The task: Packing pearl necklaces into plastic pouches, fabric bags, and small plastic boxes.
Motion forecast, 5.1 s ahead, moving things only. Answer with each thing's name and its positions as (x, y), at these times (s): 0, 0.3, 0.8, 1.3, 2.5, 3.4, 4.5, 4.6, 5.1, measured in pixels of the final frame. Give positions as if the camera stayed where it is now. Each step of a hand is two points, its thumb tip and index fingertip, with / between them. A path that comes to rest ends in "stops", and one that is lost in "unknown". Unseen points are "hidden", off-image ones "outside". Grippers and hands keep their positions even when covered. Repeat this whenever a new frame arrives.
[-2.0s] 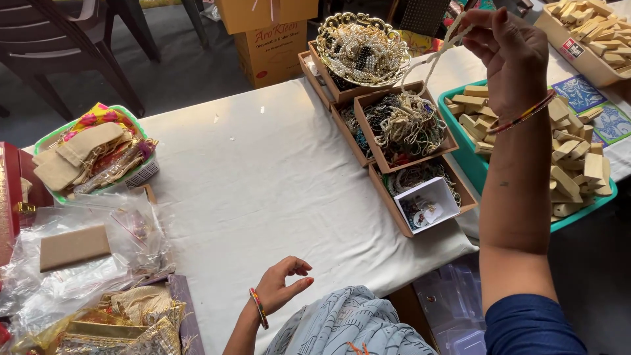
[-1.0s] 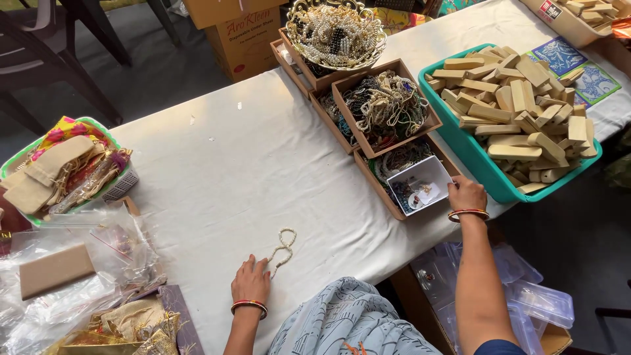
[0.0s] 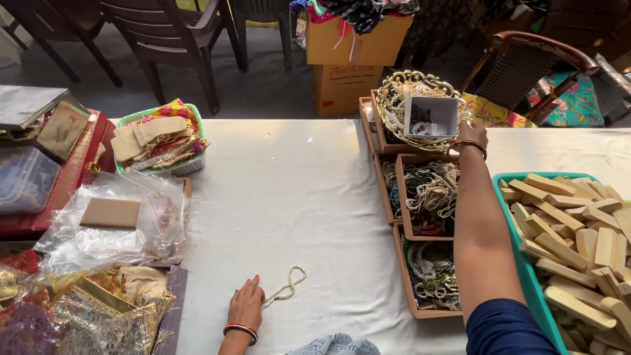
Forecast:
cream pearl necklace: (286, 288) (278, 278) (261, 259) (266, 238) (260, 247) (257, 248) (267, 242) (263, 242) (280, 248)
small white open box: (432, 117) (426, 101) stops
left hand: (257, 301)/(261, 300) (261, 277)/(261, 275) (236, 245)/(238, 241) (275, 275)/(269, 248) (259, 282)/(247, 247) (261, 278)/(245, 245) (257, 282)/(247, 248) (257, 279)/(246, 247) (281, 269)/(288, 246)
right hand: (461, 126)/(463, 127) (309, 237)/(305, 224) (308, 241)/(306, 234) (281, 268)/(282, 245) (261, 265)/(267, 236) (285, 252)/(303, 226) (252, 268)/(263, 238) (256, 263)/(266, 234) (297, 268)/(298, 256)

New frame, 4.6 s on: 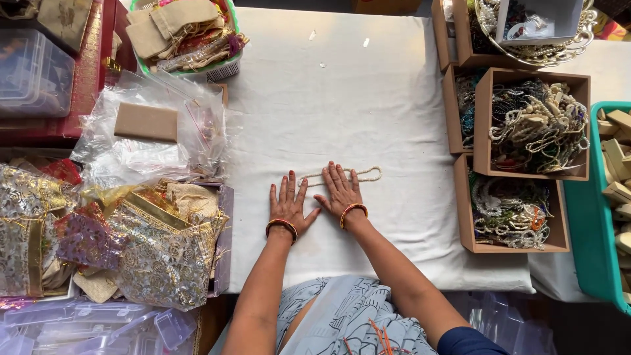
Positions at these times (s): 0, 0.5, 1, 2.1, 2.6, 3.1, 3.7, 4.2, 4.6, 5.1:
cream pearl necklace: (335, 177) (349, 183) (339, 187) (342, 181) (333, 188) (344, 185) (348, 181) (345, 181) (336, 181) (352, 189)
left hand: (317, 212)/(305, 180) (339, 204)/(348, 183) (309, 203)/(312, 194) (321, 211)/(312, 181) (322, 210)/(306, 178) (322, 209)/(308, 179) (321, 209)/(314, 180) (321, 209)/(310, 179) (319, 210)/(323, 186) (341, 226)/(345, 203)
right hand: (314, 196)/(324, 167) (354, 204)/(354, 193) (363, 189)/(371, 176) (360, 187)/(375, 171) (348, 197)/(357, 180) (372, 189)/(383, 168) (378, 190)/(381, 183) (357, 200)/(364, 179) (335, 205)/(339, 188) (363, 200)/(367, 196)

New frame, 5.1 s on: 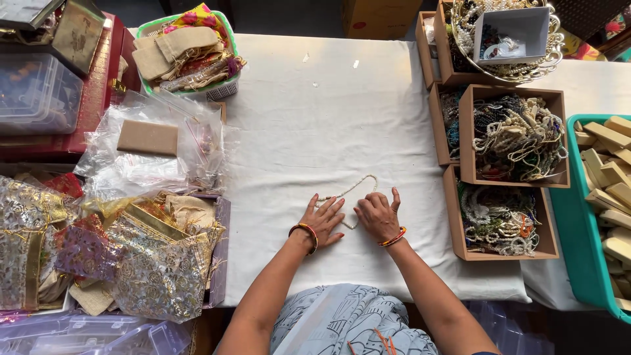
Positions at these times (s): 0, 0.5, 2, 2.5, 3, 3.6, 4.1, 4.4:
cream pearl necklace: (349, 195) (325, 204) (334, 196) (327, 198) (325, 198) (332, 195) (332, 188) (326, 182)
left hand: (339, 231)/(342, 209) (322, 226)/(315, 213) (292, 196)/(288, 192) (312, 215)/(305, 189) (309, 213)/(311, 198) (302, 217)/(313, 201) (315, 216)/(314, 190) (324, 202)/(318, 172)
right hand: (359, 205)/(364, 202) (336, 213)/(336, 202) (375, 196)/(376, 192) (340, 200)/(351, 175) (350, 195)/(348, 190) (330, 201)/(334, 174) stops

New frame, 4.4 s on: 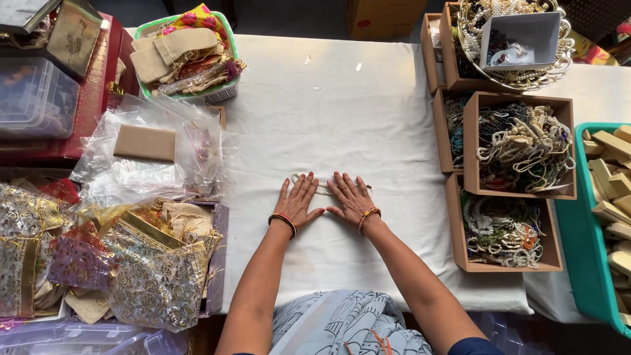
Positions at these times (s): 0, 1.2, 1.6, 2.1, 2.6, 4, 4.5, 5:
cream pearl necklace: (325, 187) (342, 191) (335, 222) (335, 214) (330, 215) (331, 216) (323, 214) (318, 225)
left hand: (323, 208)/(317, 177) (309, 207)/(310, 203) (331, 200)/(325, 207) (337, 195)/(342, 195) (325, 195)/(332, 191) (333, 219)/(332, 213) (329, 218)/(328, 216) (315, 218)/(294, 196)
right hand: (328, 205)/(332, 176) (351, 206)/(347, 200) (340, 208)/(341, 212) (334, 227)/(337, 227) (341, 218)/(336, 219) (338, 225)/(336, 225) (328, 219)/(326, 209) (319, 219)/(309, 208)

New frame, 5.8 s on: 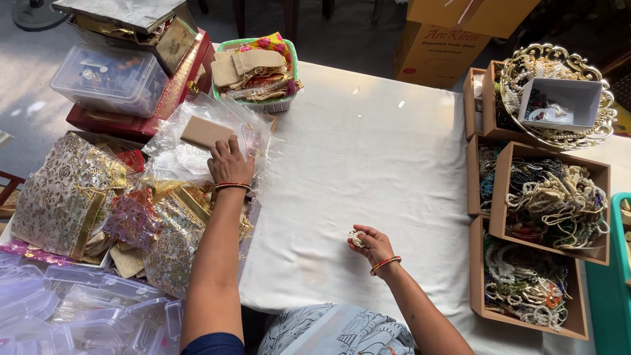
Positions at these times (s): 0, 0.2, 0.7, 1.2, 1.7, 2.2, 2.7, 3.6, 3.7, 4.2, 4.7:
cream pearl necklace: (356, 239) (355, 240) (367, 246) (368, 245) (366, 243) (374, 240) (382, 235) (370, 229) (374, 223) (370, 213) (368, 216)
small clear plastic pouch: hidden hidden (253, 128) (258, 110) (332, 200) (349, 204) (344, 214) (346, 199) (331, 211) (332, 213) (353, 219)
left hand: (252, 160)/(232, 139) (248, 151)/(238, 134) (255, 136)/(253, 135) (262, 119)/(257, 119) (320, 233)/(325, 222) (346, 222)/(353, 219) (353, 231)/(355, 228) (358, 224)/(354, 222) (357, 221)/(351, 222) (365, 209)/(358, 209) (360, 200)/(353, 205)
right hand: (361, 234)/(354, 227) (359, 236)/(352, 229) (370, 241)/(364, 233) (371, 240)/(366, 234) (369, 239)/(364, 233) (376, 238)/(371, 230) (385, 232)/(380, 223) (374, 226)/(368, 216) (379, 222)/(373, 212) (375, 215)/(378, 204) (364, 233)/(366, 220)

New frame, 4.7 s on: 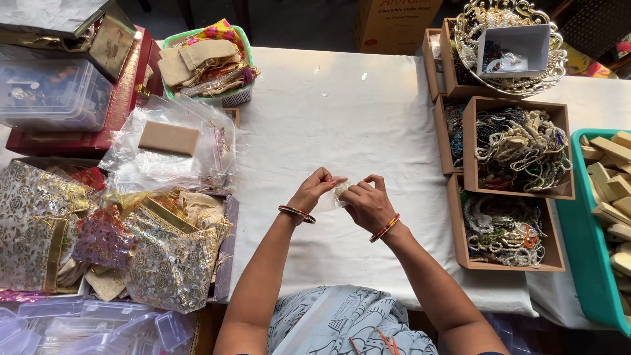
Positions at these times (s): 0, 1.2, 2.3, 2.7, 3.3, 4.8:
cream pearl necklace: (341, 192) (363, 181) (327, 199) (316, 184) (347, 202) (343, 201)
small clear plastic pouch: (327, 197) (362, 164) (353, 182) (340, 163) (354, 171) (343, 197)
left hand: (331, 177)/(325, 184) (324, 193)/(342, 176) (328, 183)/(336, 173) (314, 181)/(321, 167) (347, 192)/(335, 168) (338, 201)/(337, 187)
right hand: (340, 209)/(339, 196) (378, 173)/(381, 167) (382, 181)/(376, 168) (387, 179)/(383, 157) (348, 178)/(354, 181) (353, 196)/(349, 184)

